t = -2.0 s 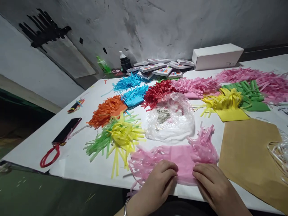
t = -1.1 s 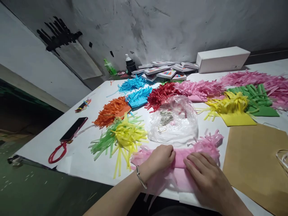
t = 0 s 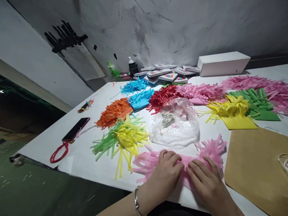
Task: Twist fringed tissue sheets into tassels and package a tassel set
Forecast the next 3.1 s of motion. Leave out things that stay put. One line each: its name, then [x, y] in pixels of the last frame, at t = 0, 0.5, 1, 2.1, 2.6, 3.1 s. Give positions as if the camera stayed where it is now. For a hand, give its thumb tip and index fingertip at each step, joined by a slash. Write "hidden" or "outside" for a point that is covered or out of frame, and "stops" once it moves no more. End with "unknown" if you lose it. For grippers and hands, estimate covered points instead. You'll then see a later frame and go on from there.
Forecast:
left hand: [181, 169]/[183, 168] [176, 157]/[174, 164] [173, 163]/[179, 159] [181, 163]/[180, 166] [176, 160]/[175, 163] [182, 164]/[179, 166]
right hand: [195, 174]/[186, 169] [198, 160]/[196, 166] [199, 161]/[198, 165] [194, 168]/[188, 172] [198, 162]/[195, 167] [191, 168]/[186, 171]

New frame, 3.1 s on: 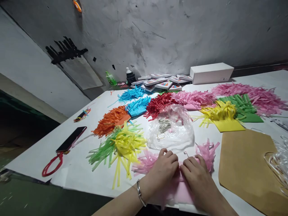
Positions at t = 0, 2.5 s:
pink fringed tissue sheet: [180, 167] [183, 181]
left hand: [179, 169]/[176, 171] [182, 181]/[185, 188]
right hand: [188, 172]/[183, 175] [197, 214]/[184, 184]

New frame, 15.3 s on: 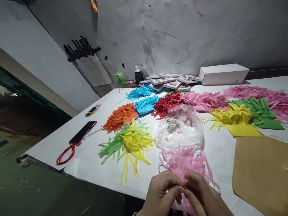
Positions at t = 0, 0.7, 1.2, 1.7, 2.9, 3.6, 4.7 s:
pink fringed tissue sheet: [184, 188] [184, 190] [183, 187] [184, 190] [184, 187] [181, 184] [135, 127]
left hand: [183, 186]/[185, 190] [184, 191]/[182, 190] [182, 186]/[181, 191] [184, 187]/[180, 191] [184, 183]/[181, 186] [178, 184]/[180, 191] [183, 190]/[190, 180]

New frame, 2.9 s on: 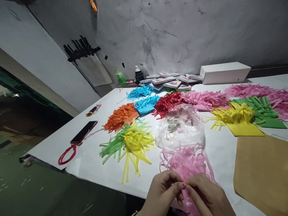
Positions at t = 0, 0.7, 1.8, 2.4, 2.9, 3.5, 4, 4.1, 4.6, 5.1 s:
pink fringed tissue sheet: [185, 187] [182, 184] [136, 127] stops
pink fringed tissue sheet: [186, 164] [186, 164] [187, 166] [189, 169] [195, 173] [195, 168] [193, 167] [192, 169] [190, 175] [190, 175]
left hand: [185, 183]/[183, 186] [179, 184]/[181, 191] [184, 190]/[191, 180] [191, 190]/[189, 185] [186, 184]/[187, 185] [183, 179]/[189, 164] [186, 184]/[192, 179] [183, 184]/[188, 183] [176, 185]/[182, 192] [177, 162]/[178, 169]
right hand: [189, 187]/[187, 193] [188, 187]/[184, 192] [194, 190]/[187, 176] [195, 184]/[188, 172] [223, 176]/[220, 164] [194, 197]/[191, 181] [206, 195]/[195, 181] [206, 193]/[192, 181] [204, 192]/[196, 188] [202, 170]/[201, 178]

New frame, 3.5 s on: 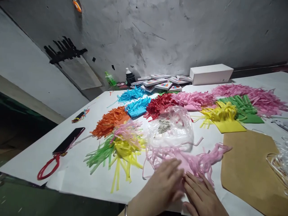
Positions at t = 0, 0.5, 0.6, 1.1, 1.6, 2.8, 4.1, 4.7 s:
pink fringed tissue sheet: [185, 168] [183, 167] [182, 170] [180, 176] [181, 175] [181, 184] [181, 183] [177, 185]
left hand: [174, 180]/[179, 165] [177, 185]/[183, 179] [174, 186]/[179, 184] [168, 188]/[174, 194] [169, 164]/[170, 171] [170, 186]/[177, 188] [168, 174]/[167, 180] [171, 184]/[175, 186]
right hand: [185, 197]/[182, 182] [196, 194]/[185, 181] [195, 193]/[182, 182] [194, 191]/[186, 188] [192, 170]/[192, 177] [190, 178]/[187, 179] [193, 177]/[193, 182] [181, 186]/[179, 191]

